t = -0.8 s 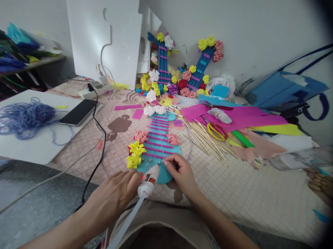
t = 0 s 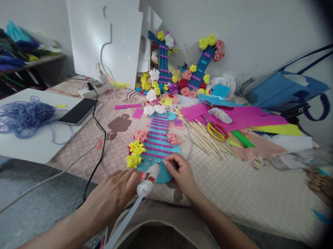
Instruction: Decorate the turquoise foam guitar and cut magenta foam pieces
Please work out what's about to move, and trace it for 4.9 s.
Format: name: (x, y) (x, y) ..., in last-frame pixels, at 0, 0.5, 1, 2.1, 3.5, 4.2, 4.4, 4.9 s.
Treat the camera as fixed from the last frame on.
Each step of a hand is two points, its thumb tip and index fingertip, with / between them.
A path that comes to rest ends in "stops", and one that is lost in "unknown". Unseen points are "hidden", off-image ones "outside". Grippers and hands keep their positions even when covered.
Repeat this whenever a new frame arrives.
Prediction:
white hot glue gun: (148, 180) (115, 131) (119, 107) (117, 111) stops
thin purple yarn strand: (191, 147) (191, 145) (190, 145) (189, 145) (191, 146) (190, 142) stops
left hand: (138, 187)/(139, 188) (117, 141)/(112, 141) (121, 114)/(115, 110) (153, 185)/(154, 180) (152, 181)/(155, 174) (151, 182)/(153, 175) stops
right hand: (166, 162)/(164, 164) (165, 163)/(163, 164) (163, 168)/(157, 169) (161, 175)/(159, 175) (167, 178)/(162, 176) (168, 166)/(166, 169) (168, 161)/(166, 163) (162, 155)/(161, 157)

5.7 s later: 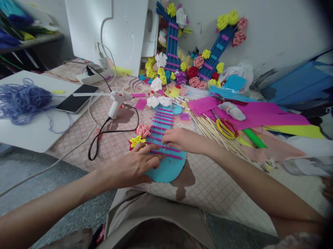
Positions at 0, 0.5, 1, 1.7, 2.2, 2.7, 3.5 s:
thin purple yarn strand: (162, 147) (165, 140) (168, 130) (166, 132) (164, 133) (163, 133) (163, 137)
left hand: (152, 178)/(155, 171) (151, 180)/(155, 171) (151, 180)/(156, 170) (153, 180)/(161, 167) (152, 179)/(163, 166) (154, 179)/(159, 168) (144, 161)/(146, 158)
right hand: (167, 144)/(165, 148) (170, 131)/(170, 134) (172, 118)/(173, 120) (176, 116)/(174, 117) (174, 123)/(174, 124) (173, 123)/(171, 124) (166, 119)/(168, 120)

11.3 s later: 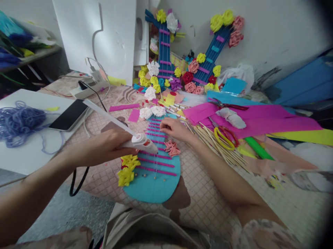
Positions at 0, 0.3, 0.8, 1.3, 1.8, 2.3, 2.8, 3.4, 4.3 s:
white hot glue gun: (143, 143) (138, 118) (150, 108) (155, 106) (157, 105) (159, 102) (155, 101) (97, 91) (110, 100)
thin purple yarn strand: (158, 140) (157, 150) (158, 149) stops
left hand: (137, 151)/(125, 153) (135, 127)/(130, 129) (148, 116)/(142, 118) (153, 112)/(148, 114) (155, 111)/(150, 112) (156, 108)/(152, 108) (152, 107)/(148, 112) (105, 100)/(101, 99) (115, 110)/(111, 103)
right hand: (161, 130)/(163, 132) (163, 126)/(163, 130) (170, 124)/(169, 126) (169, 125)/(168, 127) (169, 125)/(168, 127) (168, 125)/(167, 127) (168, 125)/(167, 127) (167, 125)/(167, 128) (173, 121)/(174, 122)

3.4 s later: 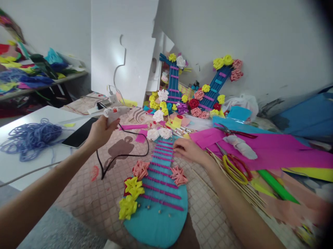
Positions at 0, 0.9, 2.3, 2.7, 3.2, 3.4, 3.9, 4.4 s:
white hot glue gun: (114, 113) (123, 121) stops
left hand: (119, 122)/(115, 120) (126, 130)/(123, 123) (167, 147)/(170, 143) (167, 147)/(169, 147) (168, 147)/(169, 149) (168, 147)/(169, 148) (172, 141)/(172, 142) (171, 149)/(170, 150)
right hand: (175, 149)/(174, 152) (181, 145)/(182, 146) (174, 136)/(173, 137) (174, 137)/(172, 139) (174, 148)/(175, 146) stops

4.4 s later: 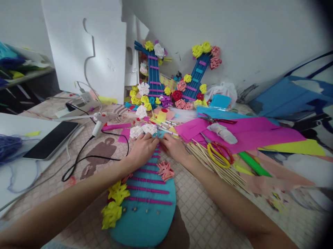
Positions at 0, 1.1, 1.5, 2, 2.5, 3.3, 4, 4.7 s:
left hand: (155, 145)/(156, 146) (155, 145)/(156, 143) (154, 144)/(158, 139) (155, 144)/(158, 139) (155, 146)/(158, 140) stops
right hand: (159, 145)/(159, 144) (164, 147)/(158, 146) (164, 147)/(158, 146) (165, 148)/(160, 147) (165, 162)/(160, 162) (155, 215)/(144, 209) (158, 219)/(148, 210) (156, 220)/(149, 206)

